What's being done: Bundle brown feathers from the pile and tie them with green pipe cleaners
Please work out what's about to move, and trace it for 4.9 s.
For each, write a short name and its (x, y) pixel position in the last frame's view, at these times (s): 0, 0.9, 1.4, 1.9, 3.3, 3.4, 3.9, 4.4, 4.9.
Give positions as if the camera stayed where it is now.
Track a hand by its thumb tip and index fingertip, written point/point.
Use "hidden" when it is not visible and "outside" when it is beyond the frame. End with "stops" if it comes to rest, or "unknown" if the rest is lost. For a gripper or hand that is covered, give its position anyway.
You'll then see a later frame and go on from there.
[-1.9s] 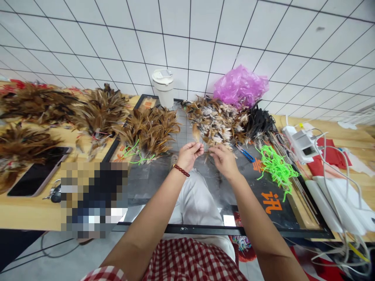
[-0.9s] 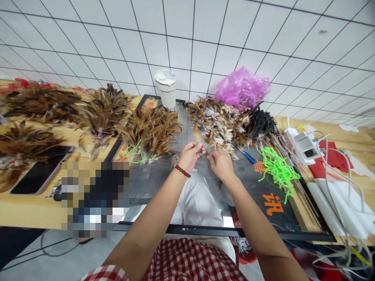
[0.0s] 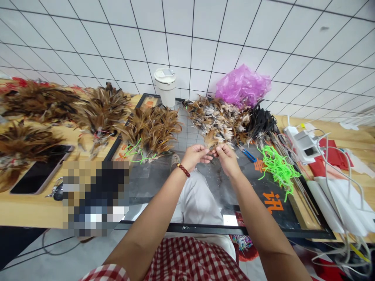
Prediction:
small bunch of brown feathers: (210, 143) (211, 142) (199, 138) (195, 134) (187, 131) (186, 132) (193, 133) (199, 138) (196, 136)
left hand: (212, 149)/(208, 152) (215, 153)/(212, 156) (204, 146)/(203, 147) (204, 142)/(203, 143) (195, 139)/(195, 139) (195, 139)/(195, 139) (201, 141)/(200, 141) (206, 144)/(203, 146) (204, 144)/(204, 144)
right hand: (217, 147)/(215, 151) (213, 149)/(213, 149) (211, 151)/(209, 147) (213, 151)/(211, 148) (248, 206)/(244, 206) (235, 184)/(232, 183) (217, 146)/(216, 147) (208, 142)/(208, 144) (205, 143)/(205, 141)

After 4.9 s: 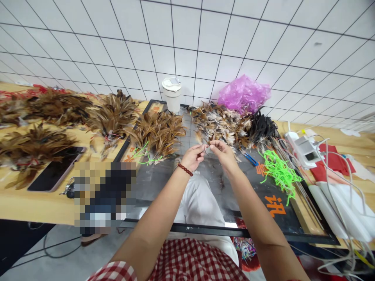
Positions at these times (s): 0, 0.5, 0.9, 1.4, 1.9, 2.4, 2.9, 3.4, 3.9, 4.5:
small bunch of brown feathers: (200, 140) (198, 140) (200, 140) (210, 142) (203, 142) (194, 138) (194, 137) (196, 138) (205, 142) (215, 145)
single brown feather: hidden hidden hidden hidden hidden hidden (227, 139) (219, 155) (217, 148) hidden
left hand: (208, 147)/(207, 147) (206, 145)/(206, 145) (206, 146)/(206, 147) (213, 151)/(212, 153) (208, 149)/(207, 149) (203, 144)/(202, 146) (204, 143)/(201, 146) (205, 145)/(203, 147) (211, 148)/(209, 152) (218, 157)/(216, 159)
right hand: (209, 147)/(208, 144) (216, 148)/(211, 149) (218, 145)/(211, 145) (212, 149)/(211, 149) (209, 152)/(207, 137) (211, 143)/(211, 143) (230, 140)/(232, 139) (222, 162)/(225, 165) (212, 151)/(214, 154) (214, 150)/(219, 155)

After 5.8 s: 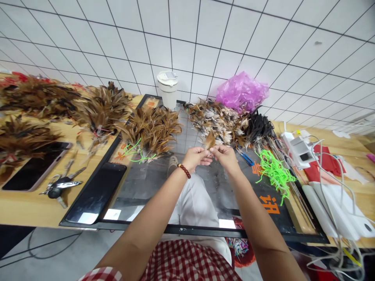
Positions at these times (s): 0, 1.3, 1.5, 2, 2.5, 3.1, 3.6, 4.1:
small bunch of brown feathers: (210, 142) (203, 142) (203, 142) (201, 140) (211, 146) (212, 144) (189, 133) (189, 134)
left hand: (211, 151)/(209, 154) (208, 151)/(208, 152) (207, 150)/(207, 151) (207, 149)/(207, 151) (213, 159)/(211, 163) (211, 153)/(210, 156) (195, 142)/(196, 143) (195, 142)/(196, 143)
right hand: (209, 148)/(210, 152) (204, 156)/(207, 145) (204, 155)/(207, 140) (204, 153)/(207, 140) (209, 154)/(209, 156) (211, 148)/(213, 152) (227, 148)/(223, 146) (223, 155)/(221, 156)

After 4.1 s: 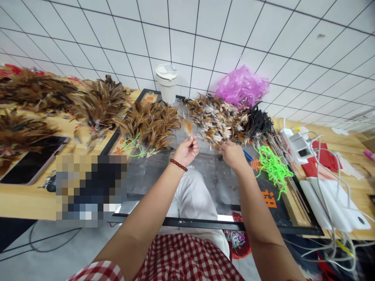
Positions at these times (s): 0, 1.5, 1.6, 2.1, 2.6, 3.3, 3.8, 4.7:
small bunch of brown feathers: (189, 129) (201, 135) (201, 135) (211, 141) (213, 141) (203, 134) (191, 130) (206, 137)
left hand: (195, 137)/(195, 138) (205, 143)/(207, 143) (205, 143)/(207, 143) (212, 150)/(211, 153) (212, 150)/(213, 153) (207, 143)/(208, 145) (199, 137)/(200, 139) (204, 144)/(203, 147)
right hand: (222, 150)/(220, 152) (209, 148)/(205, 144) (209, 150)/(204, 145) (211, 147)/(209, 151) (211, 145)/(213, 150) (204, 149)/(209, 145) (212, 153)/(209, 151) (211, 147)/(209, 144)

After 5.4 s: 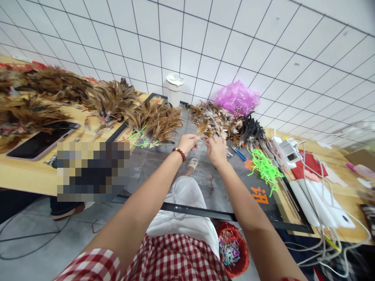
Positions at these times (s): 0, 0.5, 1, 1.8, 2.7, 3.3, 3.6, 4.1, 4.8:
small bunch of brown feathers: (202, 130) (205, 136) (190, 123) (194, 123) (194, 121) (211, 137) (211, 137) (222, 142) (194, 124)
left hand: (200, 138)/(200, 140) (205, 143)/(203, 146) (191, 129)/(191, 132) (192, 132)/(194, 134) (194, 131)/(196, 132) (212, 144)/(212, 144) (212, 144)/(212, 145) (217, 151)/(216, 151) (199, 132)/(199, 134)
right hand: (206, 144)/(206, 143) (207, 143)/(206, 142) (202, 138)/(201, 137) (232, 146)/(228, 143) unknown

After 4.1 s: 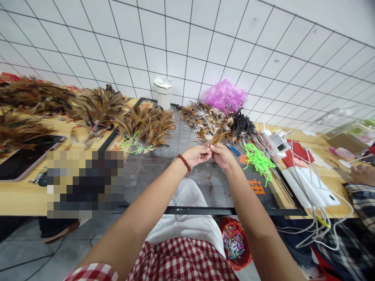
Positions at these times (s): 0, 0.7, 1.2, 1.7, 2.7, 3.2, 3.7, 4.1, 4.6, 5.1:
small bunch of brown feathers: (216, 140) (186, 125) (185, 127) (195, 132) (186, 126) (194, 130) (198, 132) (195, 132) (188, 129) (196, 130)
left hand: (212, 150)/(211, 150) (192, 133)/(192, 134) (192, 134)/(192, 136) (199, 141)/(198, 142) (193, 134)/(193, 135) (198, 139)/(198, 140) (201, 140)/(199, 142) (200, 139)/(200, 140) (194, 136)/(194, 137) (197, 138)/(197, 140)
right hand: (210, 147)/(208, 147) (205, 146)/(204, 145) (199, 138)/(198, 139) (199, 136)/(199, 137) (193, 144)/(194, 145) (202, 136)/(203, 139) (200, 137)/(201, 138) (199, 143)/(202, 131) (209, 143)/(209, 140) (206, 142)/(204, 141)

